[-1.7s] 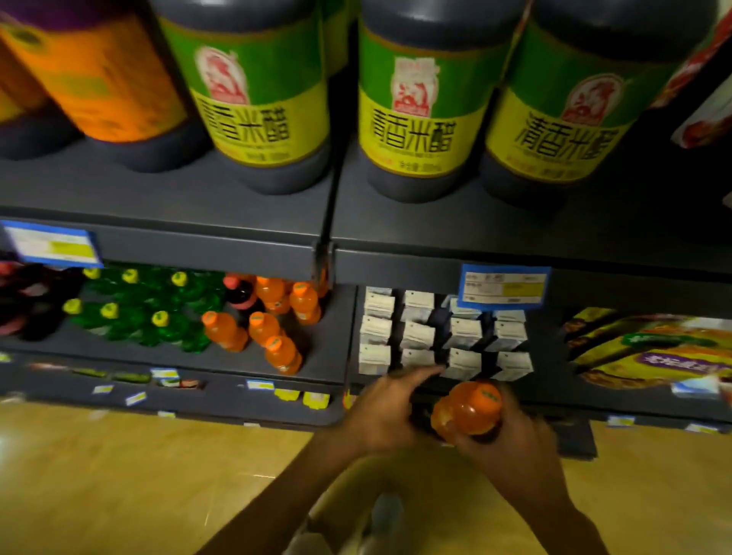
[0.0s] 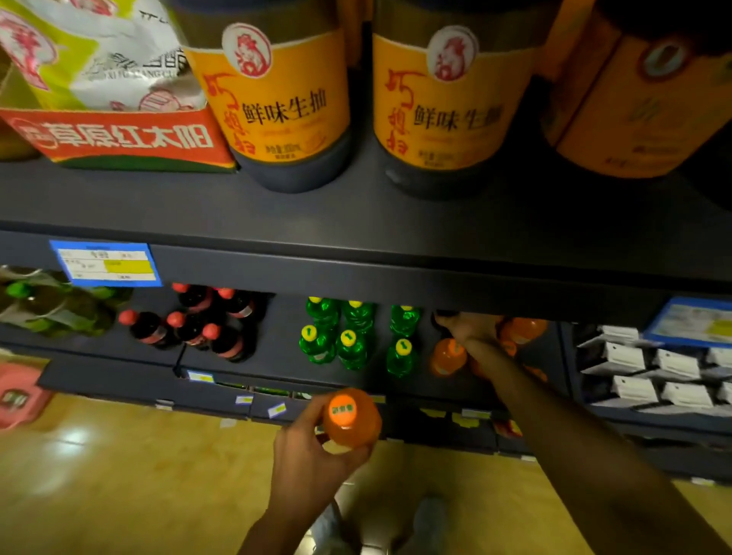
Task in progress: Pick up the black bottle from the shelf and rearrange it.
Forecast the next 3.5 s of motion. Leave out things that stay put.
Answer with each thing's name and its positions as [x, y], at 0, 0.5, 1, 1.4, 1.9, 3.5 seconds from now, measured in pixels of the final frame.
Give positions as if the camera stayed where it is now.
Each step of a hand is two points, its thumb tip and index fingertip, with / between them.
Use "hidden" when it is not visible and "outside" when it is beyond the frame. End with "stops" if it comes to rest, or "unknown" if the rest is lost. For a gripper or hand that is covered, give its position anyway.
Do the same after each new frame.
orange soda bottle: [351, 418] [439, 313] [450, 322] stops
black cola bottle with red cap: hidden [646, 405] [666, 422] [640, 422] [479, 473] [162, 296]
left hand: [374, 452]/[349, 402] [462, 334]/[436, 305] [459, 322]/[450, 313] [460, 323]/[448, 318] [477, 507]/[472, 430] [161, 307]/[161, 295]

